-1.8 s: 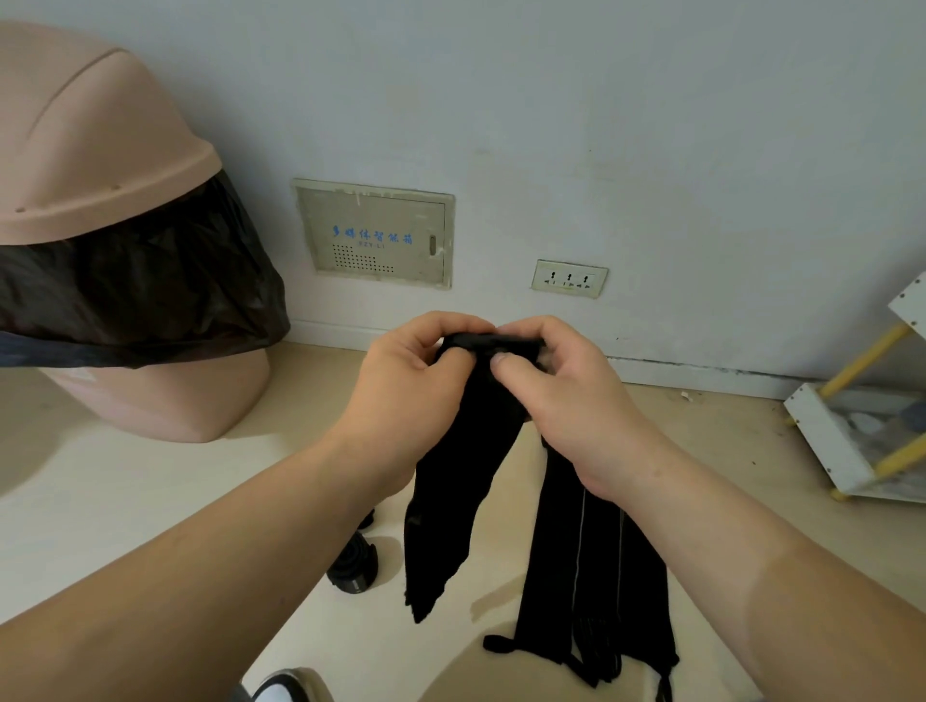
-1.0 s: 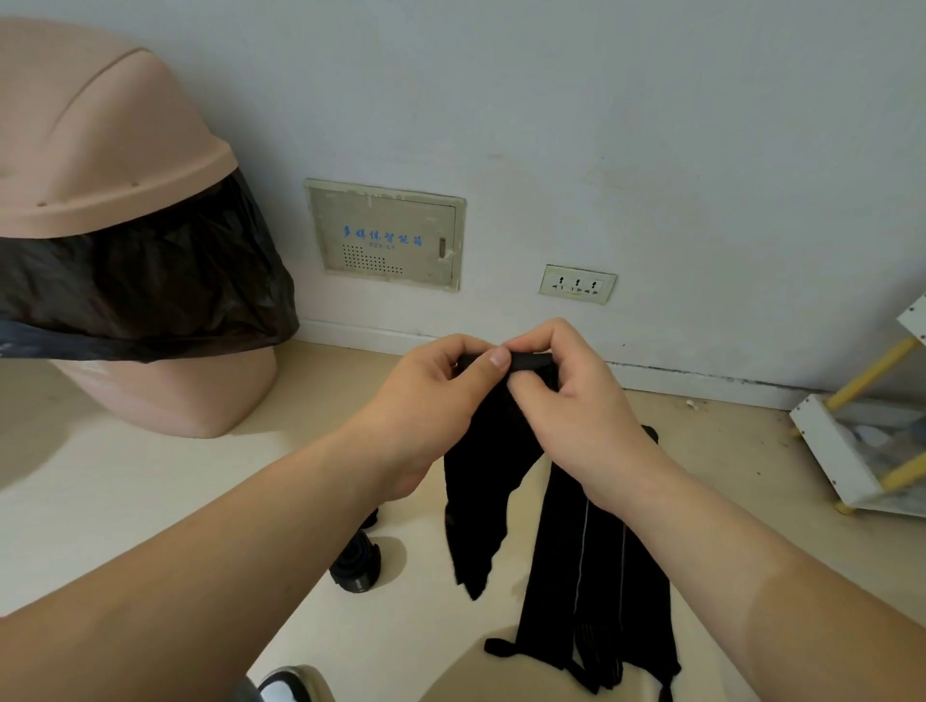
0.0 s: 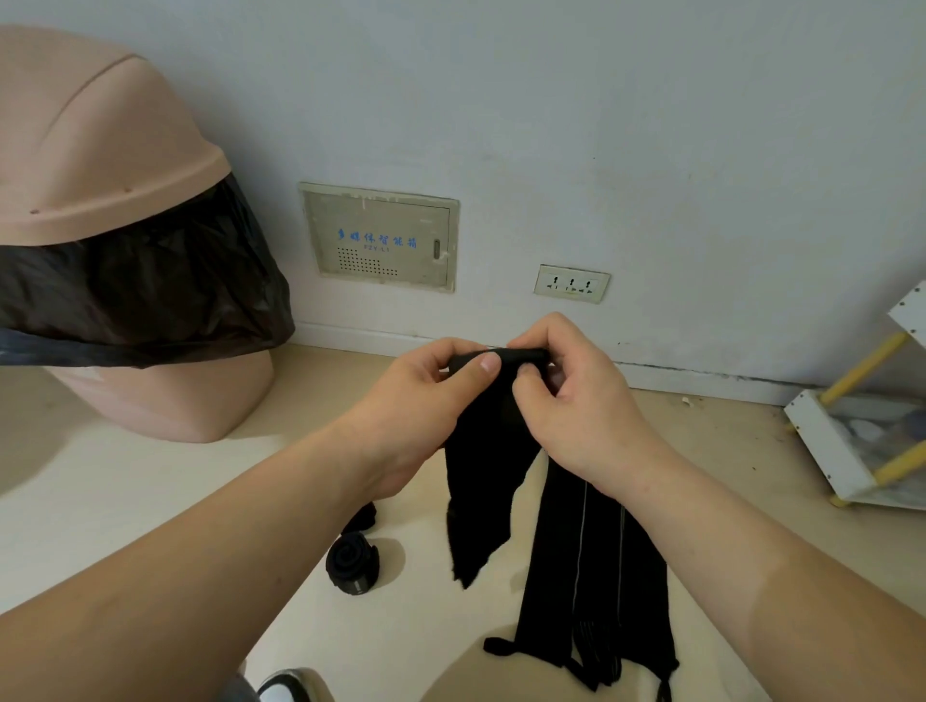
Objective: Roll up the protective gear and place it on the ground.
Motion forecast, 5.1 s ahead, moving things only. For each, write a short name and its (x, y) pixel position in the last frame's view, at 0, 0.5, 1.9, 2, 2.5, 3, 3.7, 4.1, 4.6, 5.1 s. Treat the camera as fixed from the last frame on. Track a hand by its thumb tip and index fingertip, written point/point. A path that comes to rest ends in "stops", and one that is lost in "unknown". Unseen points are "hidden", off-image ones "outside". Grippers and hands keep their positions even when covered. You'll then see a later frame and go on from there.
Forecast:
black wrist wrap with yellow lettering: (489, 449) (493, 452) (478, 448) (485, 448) (490, 436) (505, 442) (484, 456) (487, 443) (490, 431) (504, 429)
left hand: (488, 361)/(498, 370) (496, 375)/(496, 350) (496, 358)/(498, 337) (500, 352)/(497, 348) (490, 365)/(498, 342) (476, 338)/(499, 357) (496, 349)/(493, 338) (493, 362)/(495, 331) (487, 337)/(486, 359) (513, 352)/(504, 342)
right hand: (522, 368)/(513, 364) (515, 357)/(498, 362) (507, 334)/(490, 369) (501, 343)/(495, 362) (518, 326)/(480, 360) (500, 367)/(492, 356) (513, 328)/(480, 350) (505, 332)/(475, 370) (491, 391)/(491, 352) (517, 323)/(471, 365)

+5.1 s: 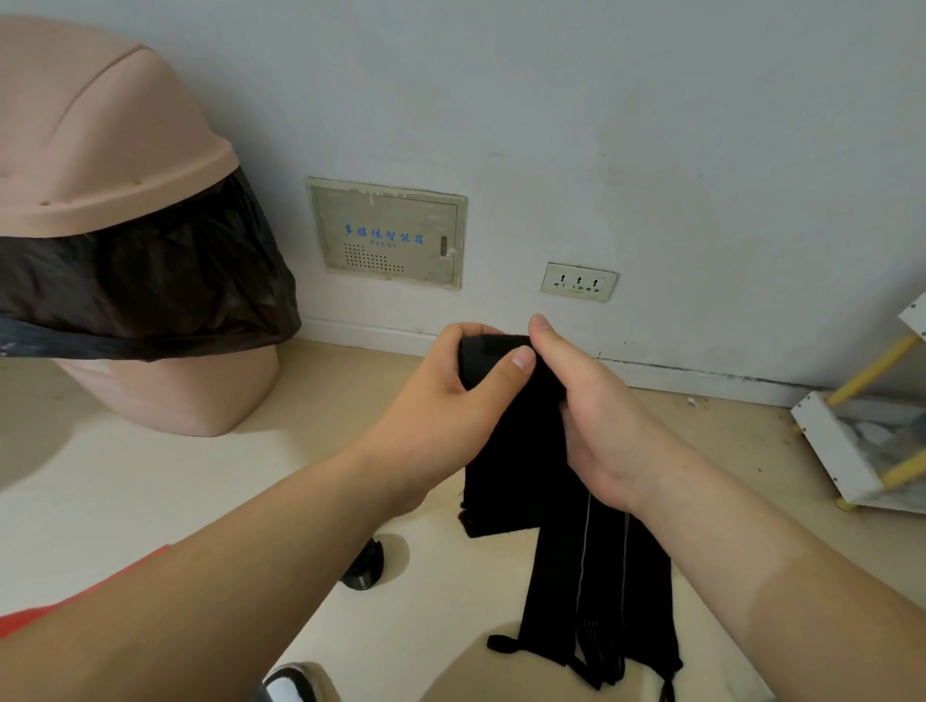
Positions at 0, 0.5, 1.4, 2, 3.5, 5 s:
black wrist wrap with yellow lettering: (515, 427) (511, 450) (497, 427) (500, 397) (509, 361) (548, 386)
left hand: (526, 349)/(516, 340) (524, 378)/(516, 348) (505, 338)/(501, 365) (522, 360)/(501, 344) (464, 345)/(470, 358) (496, 353)/(528, 371)
right hand: (530, 321)/(482, 362) (531, 320)/(476, 372) (498, 394)/(493, 353) (515, 340)/(482, 361) (505, 371)/(513, 347) (522, 367)/(523, 362)

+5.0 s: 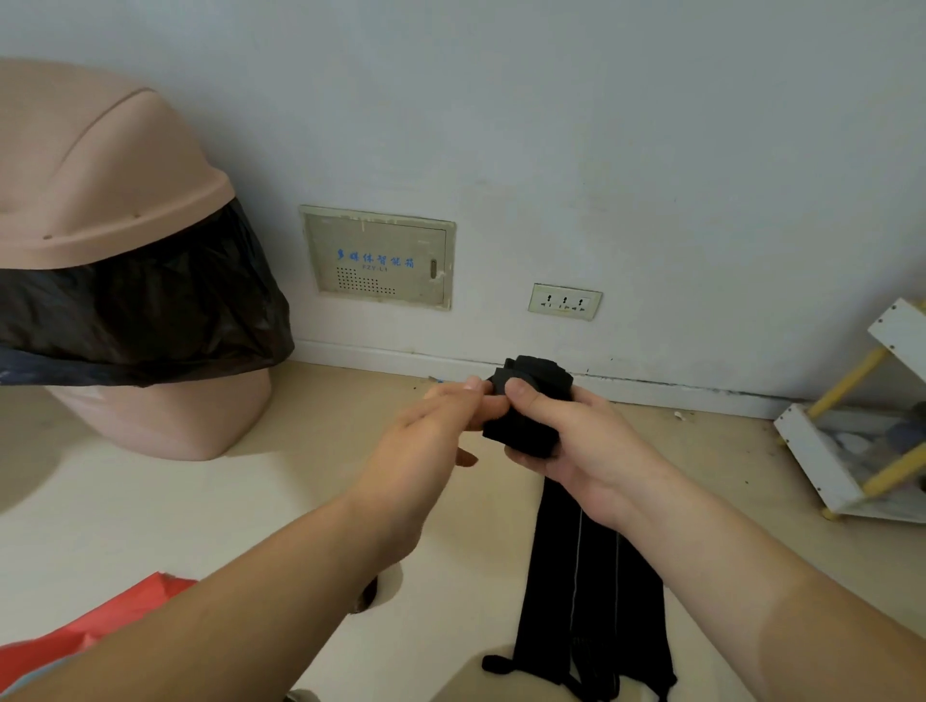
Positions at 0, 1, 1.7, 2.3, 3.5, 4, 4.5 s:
black wrist wrap with yellow lettering: (530, 405) (521, 447) (507, 431) (402, 499) (405, 534) stops
black wrist wraps with white Xtep logo: (551, 576) (551, 576) (551, 576) (551, 576) (551, 576) (552, 549) (538, 553)
left hand: (481, 376)/(511, 391) (484, 446)/(499, 433) (493, 446)/(494, 421) (405, 516)/(405, 486) (461, 538)/(460, 508) (537, 570)/(519, 565) (521, 568)/(516, 571)
right hand: (506, 387)/(508, 382) (522, 396)/(501, 413) (475, 412)/(502, 399) (409, 457)/(413, 481) (491, 537)/(492, 553) (571, 576)/(570, 567) (575, 581)/(576, 575)

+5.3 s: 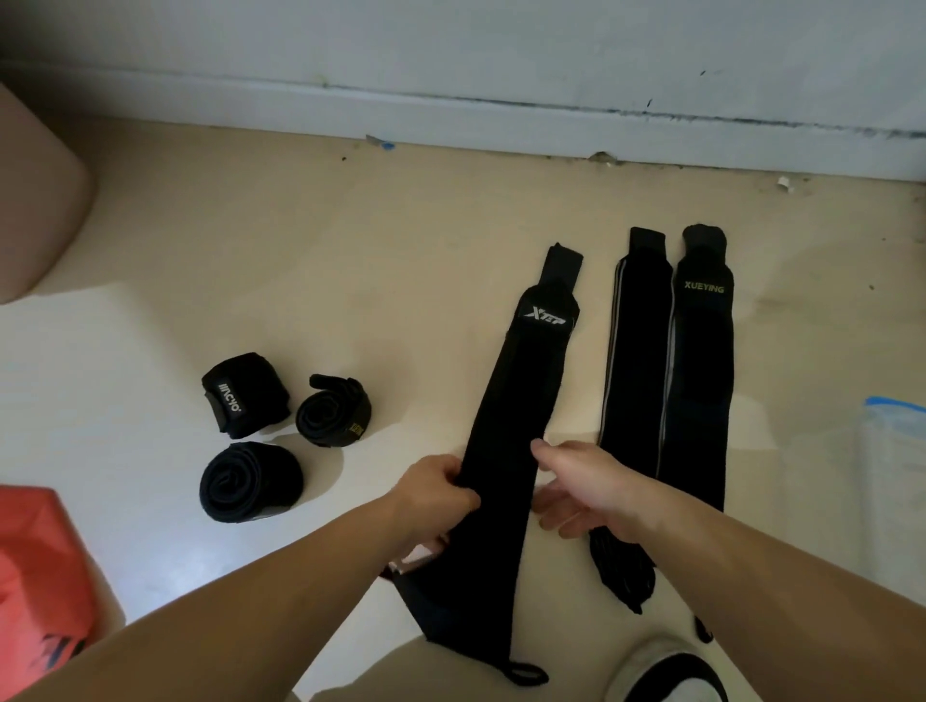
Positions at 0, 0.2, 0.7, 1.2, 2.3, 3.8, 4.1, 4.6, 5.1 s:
black wrist wraps with white Xtep logo: (506, 441) (509, 506) (494, 520) (502, 451) (518, 420) (493, 484) (488, 494) (485, 452) (567, 416)
left hand: (477, 501)/(482, 486) (479, 571)/(461, 563) (502, 450)/(494, 439) (487, 394)/(495, 403) (521, 373)/(528, 390) (451, 531)/(447, 519) (455, 527)/(444, 516) (470, 437)/(480, 432) unknown
right hand: (532, 441)/(539, 468) (530, 402)/(558, 416) (502, 415)/(507, 424) (509, 387)/(500, 394) (595, 282)/(541, 319) (568, 392)/(580, 381) (539, 404)/(533, 371) (516, 376)/(524, 468) unknown

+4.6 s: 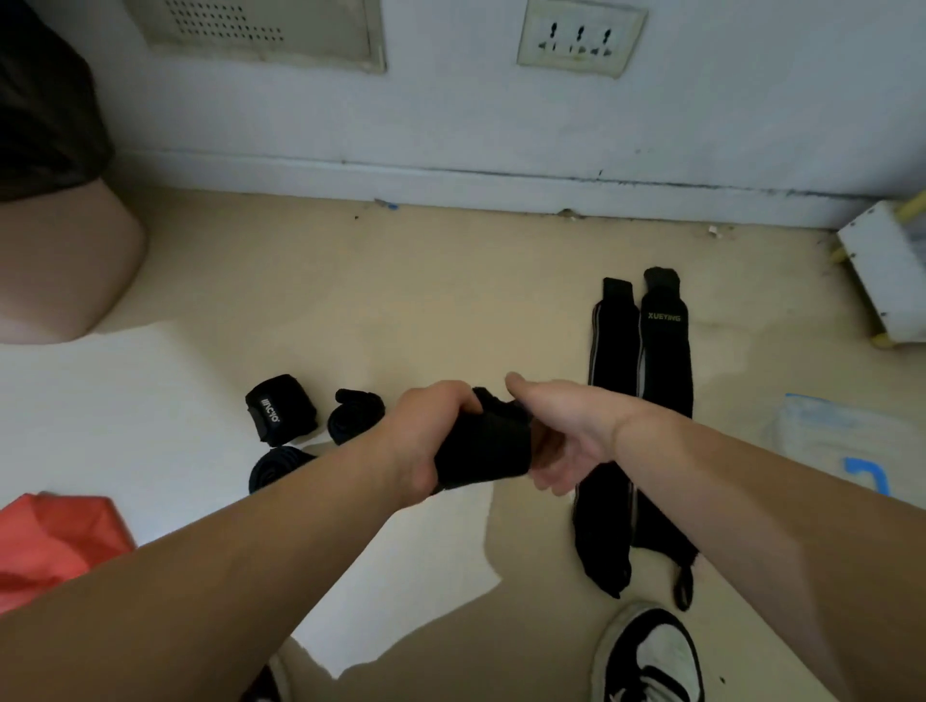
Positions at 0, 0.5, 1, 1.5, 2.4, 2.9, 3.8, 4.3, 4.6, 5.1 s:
black wrist wraps with white Xtep logo: (485, 439) (533, 333) (547, 590) (641, 435) (455, 474) (403, 371) (432, 490) (473, 450) (433, 440) (373, 497)
left hand: (475, 417)/(481, 416) (508, 248)/(557, 249) unknown
right hand: (506, 379)/(516, 454) (564, 140)/(493, 215) unknown

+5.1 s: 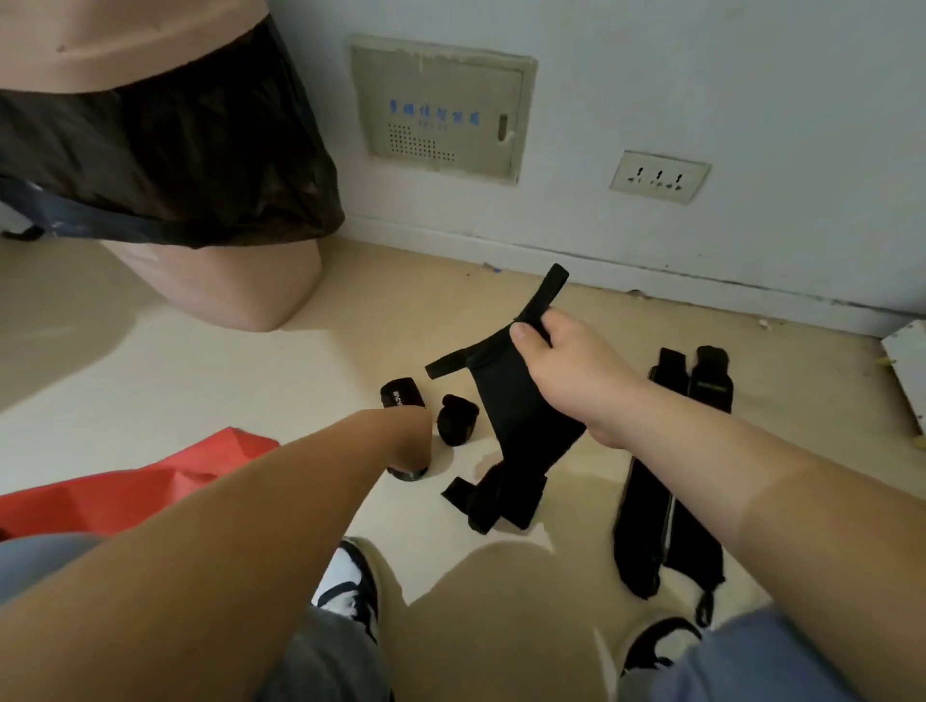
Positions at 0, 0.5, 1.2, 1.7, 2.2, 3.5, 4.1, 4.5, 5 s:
black wrist wraps with white Xtep logo: (521, 420) (520, 406) (631, 446) (645, 434) (615, 391) (630, 425) (616, 392) (613, 407) (629, 415)
left hand: (417, 458)/(412, 456) (481, 379)/(483, 387) (604, 278)/(628, 270) (642, 266)/(646, 277) (632, 263)/(644, 281) (640, 254)/(655, 284) (634, 263)/(654, 268) (640, 269)/(669, 264) (651, 279)/(681, 248)
right hand: (518, 319)/(508, 336) (522, 305)/(514, 325) (673, 278)/(636, 294) (701, 268)/(661, 284) (651, 270)/(626, 280) (666, 277)/(673, 270) (664, 287)/(655, 271) (675, 277)/(661, 282) (674, 285)/(685, 274)

